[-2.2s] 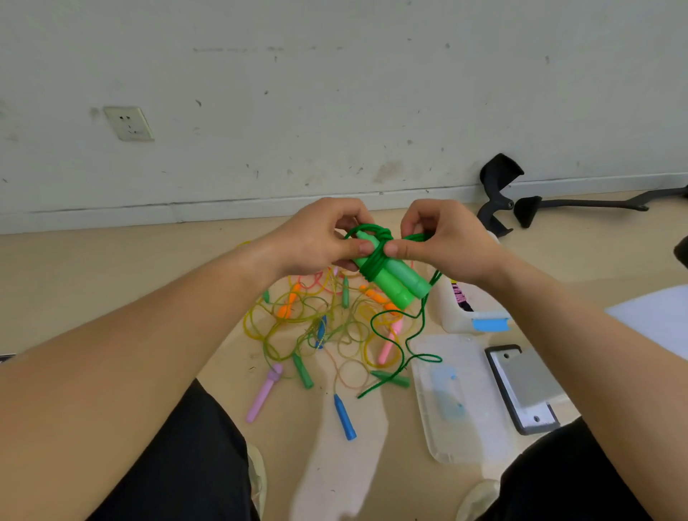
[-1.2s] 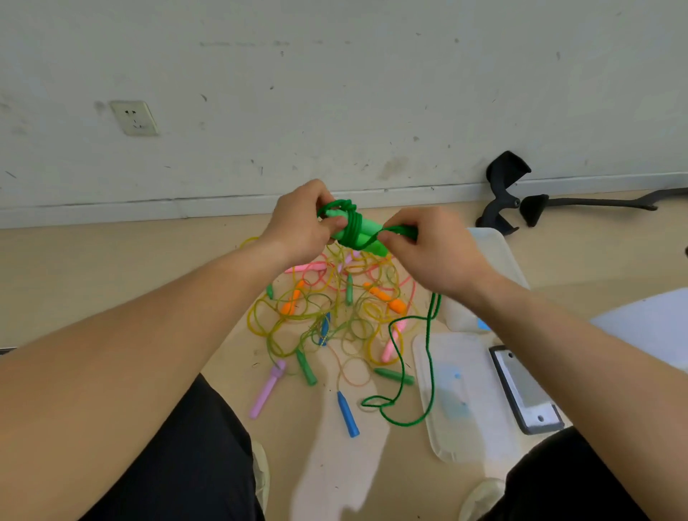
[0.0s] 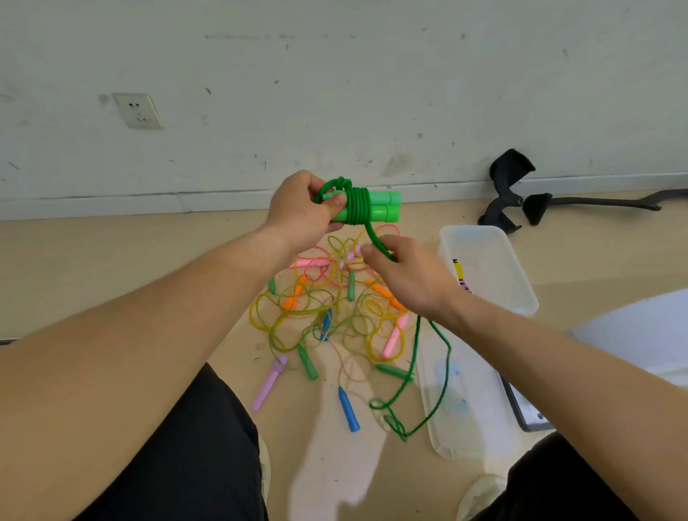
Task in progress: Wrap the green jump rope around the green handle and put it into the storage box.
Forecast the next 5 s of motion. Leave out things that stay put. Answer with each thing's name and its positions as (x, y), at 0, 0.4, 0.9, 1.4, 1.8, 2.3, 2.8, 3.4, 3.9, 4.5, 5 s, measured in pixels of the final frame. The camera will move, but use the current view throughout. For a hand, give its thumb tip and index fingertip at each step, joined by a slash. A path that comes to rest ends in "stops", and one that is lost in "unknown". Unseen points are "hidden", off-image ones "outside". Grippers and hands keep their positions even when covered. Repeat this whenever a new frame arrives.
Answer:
green jump rope with green handles: (360, 206) (364, 228) (384, 272) (392, 241) (391, 207) (372, 228) (403, 268) (376, 215) (376, 257) (398, 242) (375, 218)
left hand: (339, 194)/(328, 194) (352, 212)/(342, 203) (367, 251)/(367, 240) (366, 228)/(359, 226) (365, 204)/(357, 208) (353, 214)/(341, 213) (384, 248)/(379, 239) (351, 204)/(340, 204) (366, 237)/(355, 230) (375, 227)/(367, 224) (350, 208)/(342, 210)
right hand: (367, 242)/(374, 269) (389, 232)/(385, 241) (392, 247)/(408, 257) (404, 216)/(396, 243) (397, 245)/(395, 268) (374, 251)/(382, 252) (400, 240)/(410, 245) (377, 262)/(384, 285) (378, 250)/(392, 244) (419, 222)/(427, 253) (409, 237)/(399, 251)

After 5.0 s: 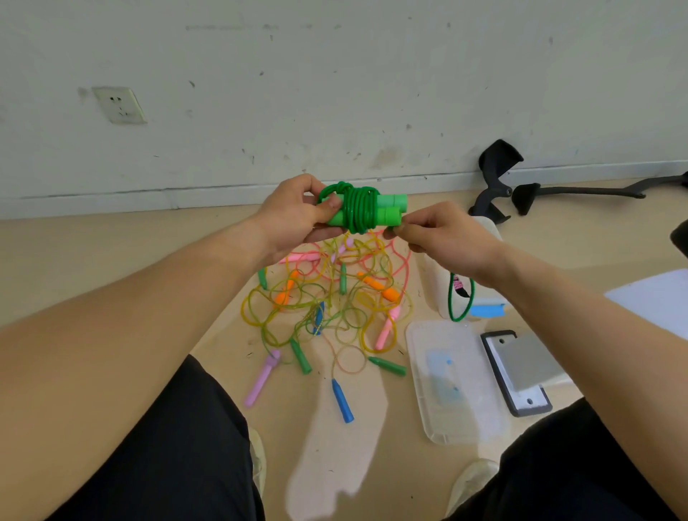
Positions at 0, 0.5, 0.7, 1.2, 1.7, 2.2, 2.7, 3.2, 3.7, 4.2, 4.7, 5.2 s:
green jump rope with green handles: (361, 209) (365, 229) (364, 235) (366, 251) (379, 255) (374, 245) (373, 244) (369, 243) (370, 243) (379, 236) stops
left hand: (336, 199)/(328, 202) (345, 213)/(338, 206) (345, 220)/(349, 203) (374, 270)/(377, 234) (380, 270)/(383, 261) (396, 267)/(378, 255) (391, 259)/(379, 253) (400, 254)/(373, 255) (391, 255)/(372, 253) (400, 249)/(379, 244) (401, 259)/(385, 249) (399, 253)/(381, 247)
right hand: (395, 228)/(386, 242) (385, 244)/(422, 268) (381, 249)/(423, 265) (377, 252)/(385, 271) (394, 253)/(402, 250) (387, 240)/(391, 242) (384, 232)/(392, 247) (381, 228)/(391, 256) (381, 239)/(389, 256) (391, 238)/(406, 248) (390, 250)/(394, 258) (391, 252)/(389, 251)

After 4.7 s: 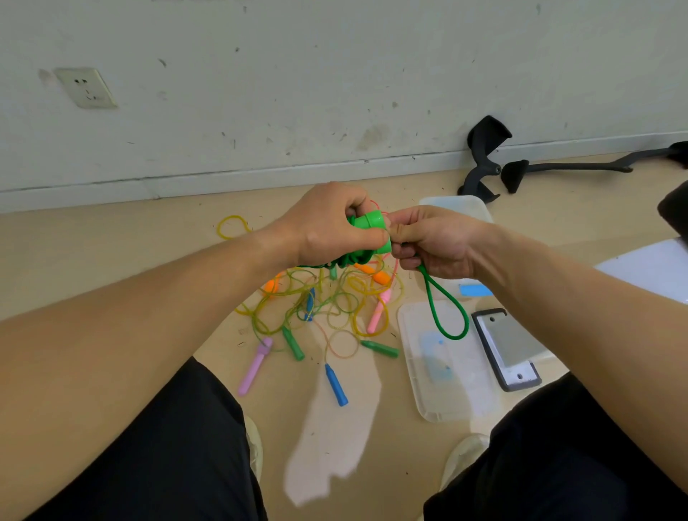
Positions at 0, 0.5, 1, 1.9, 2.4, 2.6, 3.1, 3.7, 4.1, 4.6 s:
green jump rope with green handles: (368, 222) (365, 218) (356, 249) (356, 260) (360, 268) (359, 261) (358, 260) (345, 221) (340, 197) (338, 203)
left hand: (387, 240)/(370, 230) (384, 234)/(366, 228) (382, 226)/(356, 218) (385, 245)/(365, 227) (380, 251)/(369, 235) (376, 242)/(367, 229) (375, 238)/(372, 222) (338, 245)/(354, 201) (342, 201)/(316, 181) (350, 197)/(322, 187)
right hand: (376, 232)/(380, 239) (377, 234)/(375, 233) (369, 230)/(362, 231) (380, 247)/(366, 256) (371, 267)/(358, 263) (367, 265)/(368, 263) (374, 265)/(370, 257) (375, 238)/(371, 239) (359, 249)/(352, 259) (342, 246)/(330, 251)

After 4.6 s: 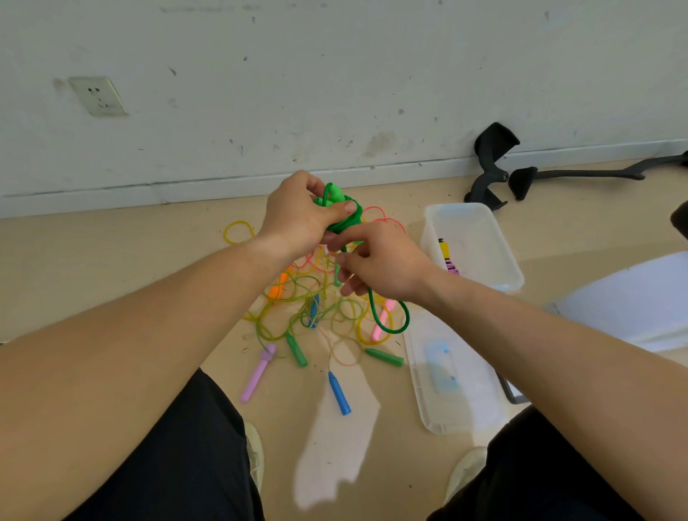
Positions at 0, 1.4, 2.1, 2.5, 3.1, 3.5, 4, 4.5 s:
green jump rope with green handles: (342, 212) (367, 237) (379, 225) (378, 218) (365, 221) (371, 229) (367, 235) (365, 232)
left hand: (354, 206)/(326, 196) (355, 219)/(347, 208) (362, 209)/(356, 192) (360, 203)/(360, 188) (353, 201)/(350, 190) (354, 210)/(353, 196) (354, 222)/(354, 200) (347, 212)/(351, 190)
right hand: (345, 255)/(334, 260) (357, 193)/(359, 194) (384, 169)/(410, 199) (387, 170)/(405, 202) (359, 200)/(363, 183) (364, 201)/(365, 194) (365, 203)/(361, 208) (375, 202)/(367, 207)

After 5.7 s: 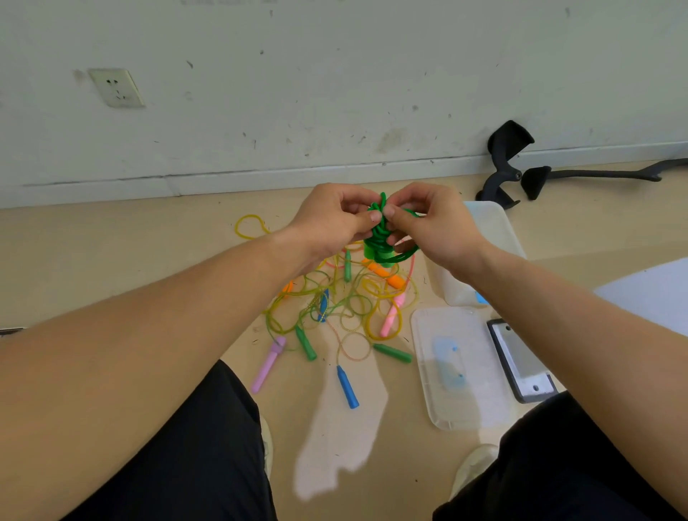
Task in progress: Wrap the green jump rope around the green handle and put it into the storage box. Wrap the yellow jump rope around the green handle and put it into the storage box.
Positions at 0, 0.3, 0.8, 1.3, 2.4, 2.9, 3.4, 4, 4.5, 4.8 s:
green jump rope with green handles: (381, 238) (391, 222) (394, 235) (400, 239) (488, 216) (478, 254) (471, 243) (481, 262) stops
yellow jump rope with green handles: (393, 351) (393, 351) (393, 351) (393, 351) (393, 351) (393, 351) (393, 351) (393, 351) (377, 356) (372, 361)
left hand: (377, 217)/(384, 201) (364, 200)/(383, 189) (341, 205)/(355, 211) (330, 190)/(338, 201) (483, 210)/(501, 203) (469, 238)/(473, 237) (439, 251)/(443, 256) (349, 327)/(350, 330) (346, 352)/(341, 355) (364, 319)/(373, 323)
right hand: (385, 209)/(388, 211) (374, 247)/(371, 208) (378, 202)/(376, 226) (396, 216)/(401, 238) (486, 219)/(510, 210) (480, 260)/(490, 259) (476, 247)/(485, 248) (402, 331)/(396, 329) (380, 360)/(381, 356) (375, 366)/(372, 358)

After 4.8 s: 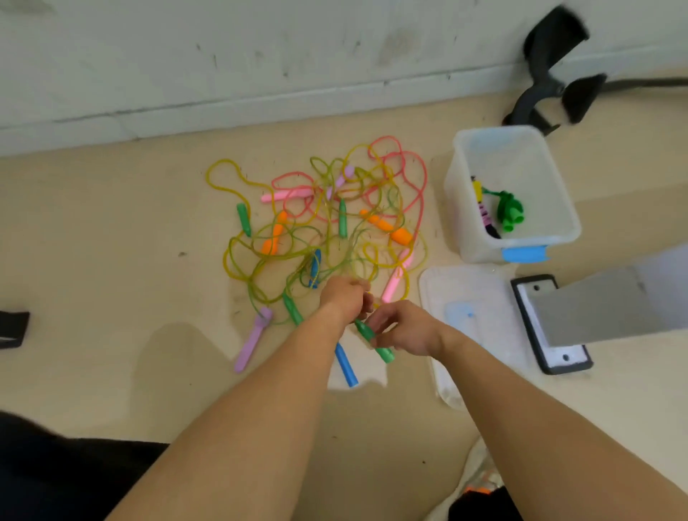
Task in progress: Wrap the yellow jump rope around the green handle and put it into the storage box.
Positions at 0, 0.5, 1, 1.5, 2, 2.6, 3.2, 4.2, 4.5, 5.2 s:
yellow jump rope with green handles: (372, 338) (284, 291) (274, 261) (246, 255) (298, 278) (151, 227) (268, 261) (273, 262) (211, 228) (214, 248)
left hand: (362, 287)/(372, 292) (368, 229)/(386, 247) (287, 131)/(317, 158) (263, 172)/(282, 188) (307, 179)/(307, 206) (211, 109)/(237, 147) (320, 232)/(317, 215) (319, 187)/(324, 221) (268, 140)/(245, 165) (299, 173)/(305, 193)
right hand: (376, 345)/(372, 335) (382, 240)/(400, 200) (362, 260)/(350, 236) (342, 186)/(341, 207) (362, 111)/(353, 118) (403, 255)/(391, 267) (308, 124)/(294, 137) (332, 142)/(308, 121) (355, 225)/(310, 196) (290, 140)/(306, 188)

